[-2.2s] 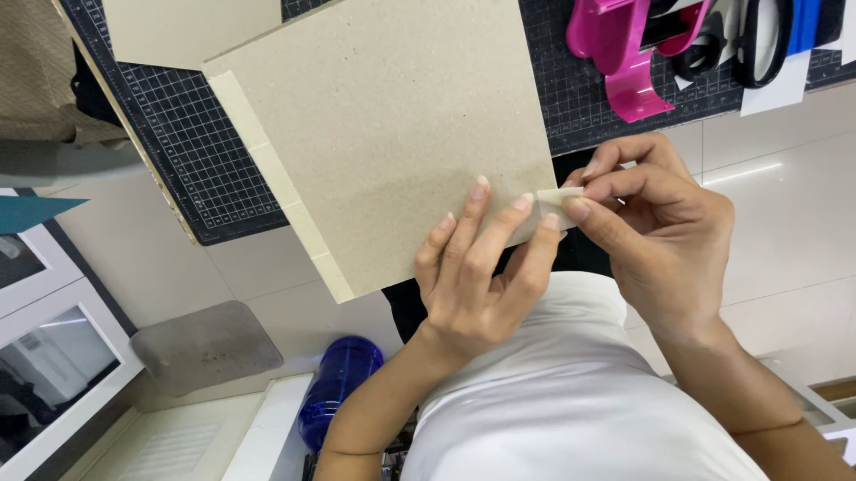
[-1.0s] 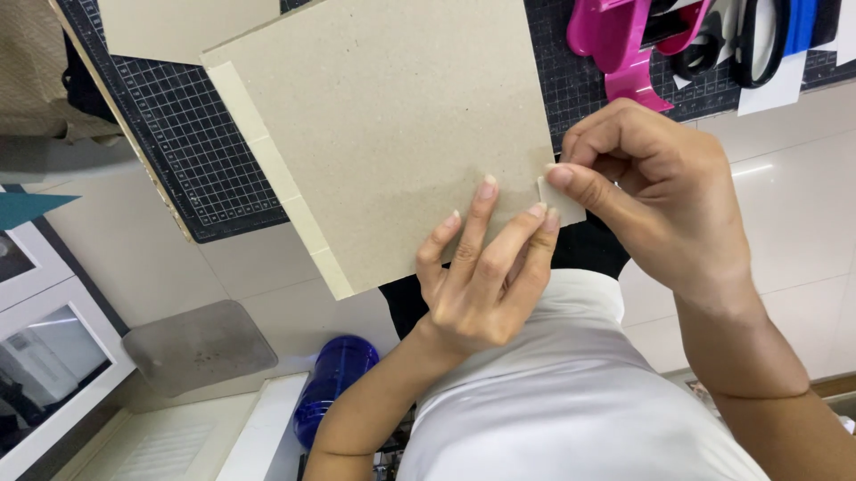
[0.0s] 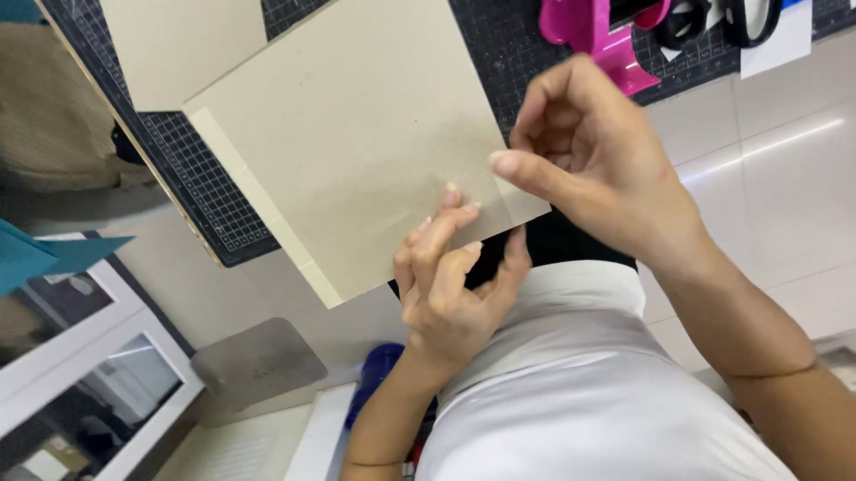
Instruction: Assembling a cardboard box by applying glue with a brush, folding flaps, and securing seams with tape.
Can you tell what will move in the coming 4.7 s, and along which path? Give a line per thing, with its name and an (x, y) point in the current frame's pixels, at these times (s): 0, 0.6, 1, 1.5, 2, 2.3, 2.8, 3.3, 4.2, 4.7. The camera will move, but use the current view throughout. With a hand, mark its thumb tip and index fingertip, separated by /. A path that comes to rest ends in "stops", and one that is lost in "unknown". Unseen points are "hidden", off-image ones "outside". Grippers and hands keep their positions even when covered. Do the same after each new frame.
cardboard box: (364, 147) (368, 136) (389, 122) (380, 130) (388, 126) (383, 125) (381, 127) (384, 128) (384, 132) (401, 126)
piece of masking tape: (522, 198) (505, 208) (516, 205) (514, 203) (522, 199) (514, 204) (513, 206) (519, 204) (510, 199) (537, 189)
left hand: (520, 229)/(477, 261) (459, 230)/(471, 265) (485, 209)/(523, 241) (486, 210)/(506, 213) (492, 204)/(505, 193) (495, 208)/(514, 191) (498, 208)/(511, 195) (505, 208)/(500, 179) (485, 205)/(512, 185) (547, 257)/(539, 247)
right hand: (496, 160)/(533, 124) (506, 219)/(543, 214) (566, 182)/(542, 211) (543, 210)/(545, 199) (580, 197)/(553, 210) (538, 179)/(545, 210) (541, 177)/(538, 208) (547, 173)/(539, 191) (573, 132)/(557, 138) unknown

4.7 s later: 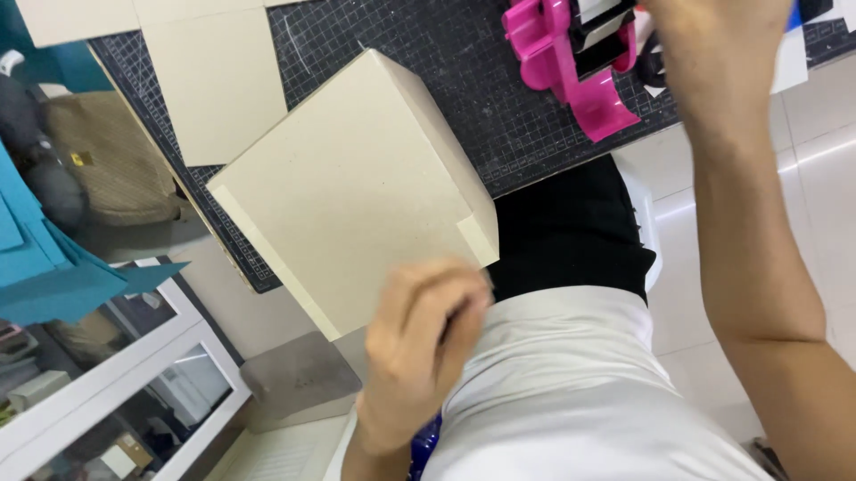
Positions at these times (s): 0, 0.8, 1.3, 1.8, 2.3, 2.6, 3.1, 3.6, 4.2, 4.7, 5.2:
cardboard box: (356, 194) (309, 192) (307, 197) (312, 196) (312, 196) (307, 199) (306, 198) (306, 198) (314, 204) (350, 190) (347, 182)
piece of masking tape: (476, 240) (456, 237) (457, 238) (463, 238) (465, 237) (460, 238) (458, 237) (459, 236) (467, 238) (499, 245) (492, 236)
piece of masking tape: hidden (473, 193) (472, 198) (472, 197) (451, 186) (464, 193) (467, 192) (473, 190) (467, 193) (445, 182) (454, 170)
left hand: (483, 301)/(480, 290) (420, 261)/(447, 245) (428, 252)/(448, 237) (440, 245)/(452, 230) (440, 236)/(454, 214) (437, 239)/(449, 216) (434, 238)/(446, 216) (438, 243)/(441, 216) (458, 276)/(416, 264) (483, 266)/(473, 239) (475, 232)/(462, 190)

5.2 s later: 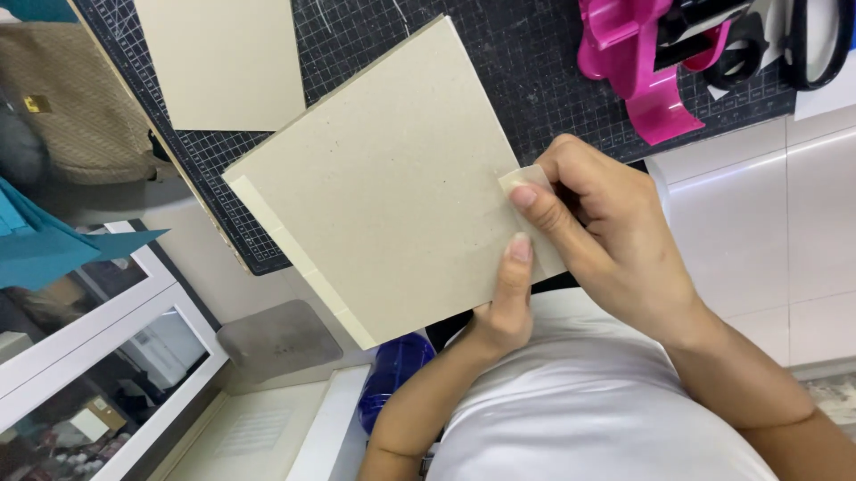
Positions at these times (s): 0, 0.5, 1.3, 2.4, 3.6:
cardboard box: (391, 187) (394, 187) (375, 189) (362, 182) (389, 183)
piece of masking tape: (524, 187) (528, 193) (524, 194) (494, 198) (496, 195)
left hand: (523, 246)/(506, 195) (525, 244)/(518, 195) (508, 246)/(506, 182) (475, 258)/(495, 212) (676, 230)/(688, 237)
right hand: (521, 184)/(542, 214) (540, 165)/(551, 209) (538, 170)/(536, 181) (645, 103)/(652, 103) (702, 54)/(708, 58)

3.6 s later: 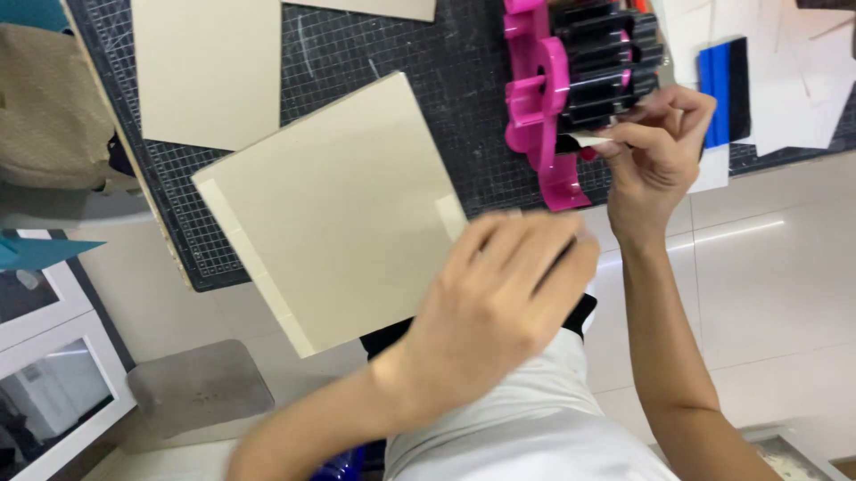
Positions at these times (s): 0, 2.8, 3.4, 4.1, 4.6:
black-handled scissors: hidden hidden (818, 122) (742, 75) (742, 69)
left hand: (569, 239)/(579, 247) (579, 39)/(564, 60) (591, 39)/(584, 61) (567, 44)/(570, 65) (571, 39)/(572, 57)

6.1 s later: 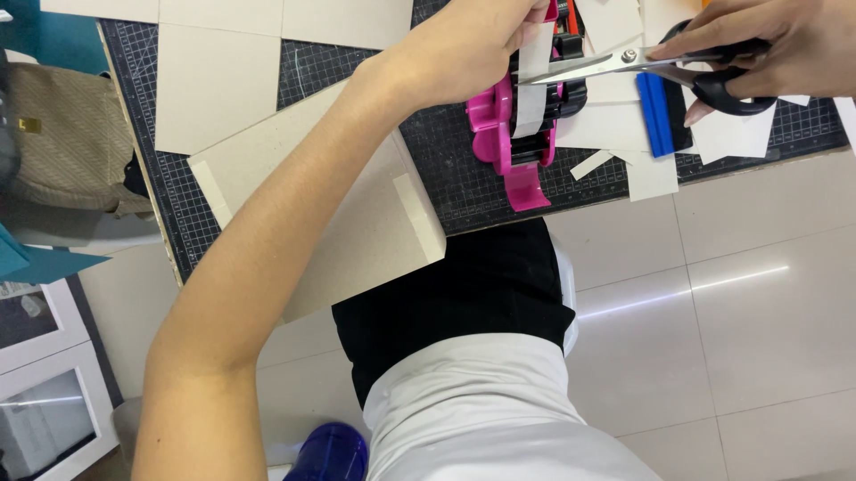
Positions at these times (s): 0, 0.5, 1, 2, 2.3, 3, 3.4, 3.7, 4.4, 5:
cardboard box: (344, 218) (344, 218) (344, 218) (344, 218) (308, 198) (310, 186) stops
piece of masking tape: hidden hidden (528, 105) (446, 129) (425, 156) (431, 158) (422, 153) (422, 154) (413, 152) (423, 155)
black-handled scissors: (658, 56) (658, 56) (724, 15) (628, 58) stops
left hand: (515, 23)/(520, 38) (511, 25)/(519, 40) outside/(489, 26) (338, 136)/(303, 47) (342, 208)/(373, 185) (350, 198)/(382, 167) (355, 201)/(388, 163) (359, 196)/(386, 160) (374, 193)/(389, 164) (363, 196)/(386, 165)
right hand: (705, 106)/(655, 55) (714, 96)/(654, 56) (721, 81)/(709, 6) (432, 127)/(443, 119) (418, 151)/(420, 150) (420, 151)/(429, 150) (420, 150)/(429, 151) (418, 150)/(429, 150) (400, 107)/(406, 99) (388, 125)/(404, 127)

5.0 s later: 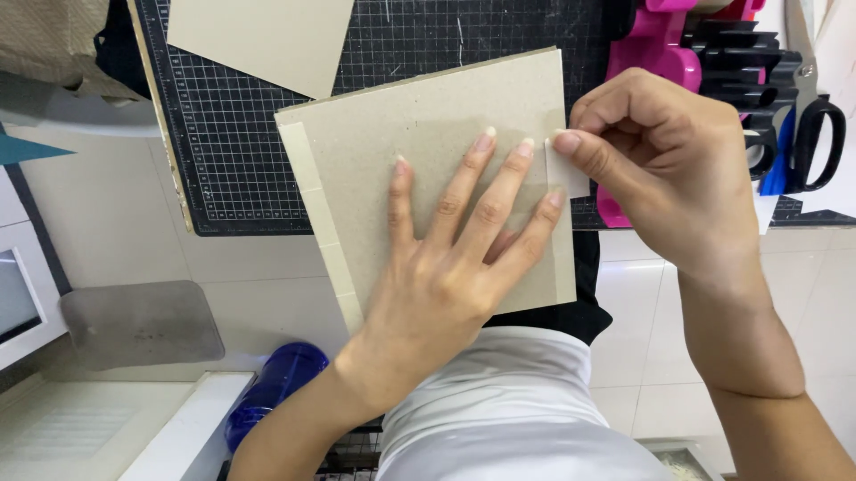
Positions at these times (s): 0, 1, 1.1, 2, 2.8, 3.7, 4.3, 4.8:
cardboard box: (428, 187) (430, 191) (431, 192) (490, 192) (484, 179) (478, 197) (484, 209) (463, 209)
piece of masking tape: (566, 168) (567, 162) (567, 167) (560, 153) (545, 163) (532, 168) (545, 171) (541, 170)
piece of masking tape: hidden hidden hidden (721, 134) (721, 134) (721, 134) (718, 133) (754, 145)
left hand: (516, 231)/(556, 199) (496, 223)/(516, 223) (494, 222)/(518, 220) (603, 150)/(643, 16) (582, 137)/outside (587, 146)/(615, 0) (569, 161)/(617, 22) (548, 163)/(614, 20)
right hand: (556, 134)/(581, 145) (545, 201)/(531, 46) (537, 174)/(534, 49) (571, 149)/(584, 185) (572, 140)/(576, 186) (567, 146)/(556, 176) (719, 119)/(745, 132) (768, 125)/(769, 146)

